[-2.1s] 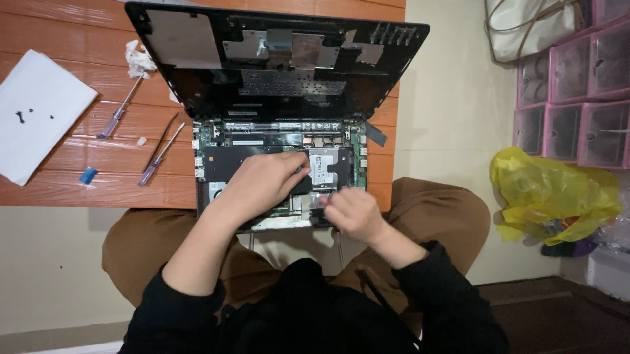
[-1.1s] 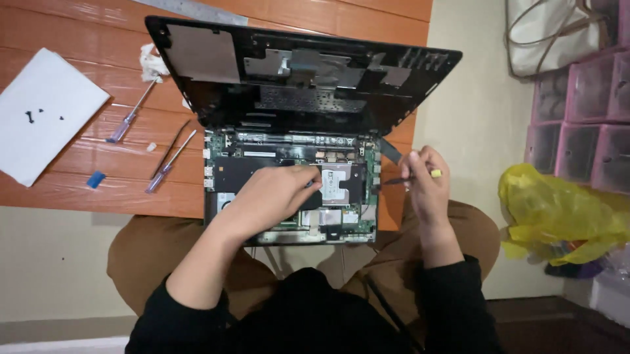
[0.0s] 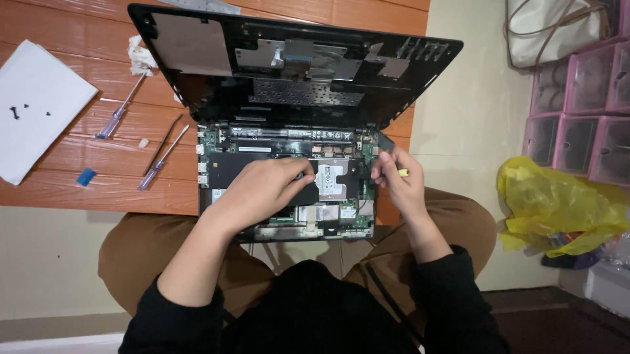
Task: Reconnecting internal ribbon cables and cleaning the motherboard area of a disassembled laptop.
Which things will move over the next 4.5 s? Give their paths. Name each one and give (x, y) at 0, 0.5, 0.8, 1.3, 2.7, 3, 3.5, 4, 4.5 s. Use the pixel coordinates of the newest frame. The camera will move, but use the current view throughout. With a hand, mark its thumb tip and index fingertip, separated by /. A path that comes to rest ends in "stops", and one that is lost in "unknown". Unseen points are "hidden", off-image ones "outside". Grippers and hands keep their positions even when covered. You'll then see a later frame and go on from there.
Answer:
small black brush with yellow end: (388, 175) (414, 170) (395, 178) (386, 163) (390, 159) (389, 161) (386, 163) (393, 159) (389, 159)
right hand: (385, 152)/(385, 172) (432, 145)/(421, 167) (402, 156)/(395, 178) (386, 133)/(382, 159) (395, 127)/(389, 153) (393, 128)/(386, 155) (389, 129)/(383, 155) (399, 126)/(390, 151) (392, 126)/(386, 152)

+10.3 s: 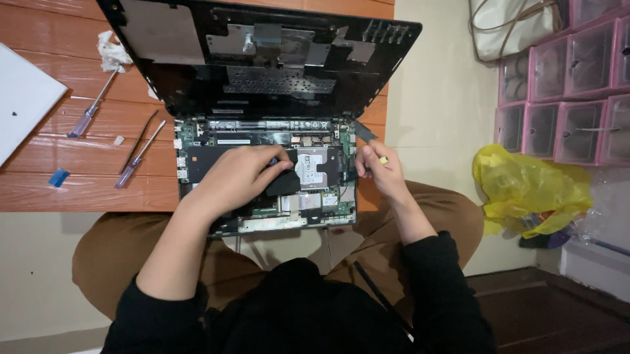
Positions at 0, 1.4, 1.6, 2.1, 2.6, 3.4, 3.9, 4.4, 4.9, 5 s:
small black brush with yellow end: (367, 169) (367, 166) (367, 166) (371, 182) (367, 186) (372, 186) (373, 176) (371, 177) stops
right hand: (366, 144)/(367, 166) (371, 140)/(369, 161) (372, 139)/(369, 160) (384, 157)/(375, 176) (383, 162)/(372, 181) (385, 159)/(372, 177) (385, 146)/(375, 168) (384, 146)/(374, 168) (386, 153)/(375, 174) (387, 155)/(374, 174)

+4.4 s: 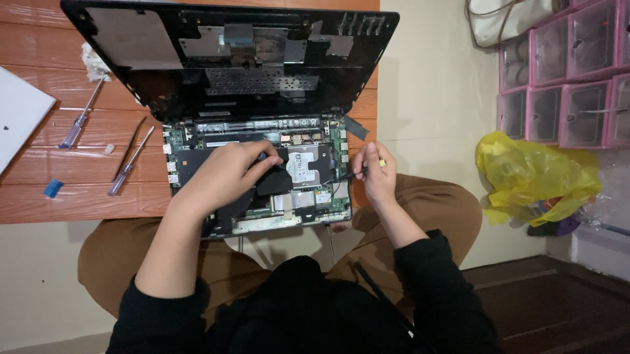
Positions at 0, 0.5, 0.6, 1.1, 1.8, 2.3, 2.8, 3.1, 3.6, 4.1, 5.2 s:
right hand: (373, 140)/(364, 163) (376, 147)/(365, 169) (376, 149)/(365, 169) (350, 180)/(355, 183) (346, 180)/(350, 178) (346, 179)/(350, 178) (347, 176)/(351, 174) (346, 174)/(350, 173) (345, 171)/(348, 169) (344, 167)/(346, 164) (348, 164)/(351, 163)

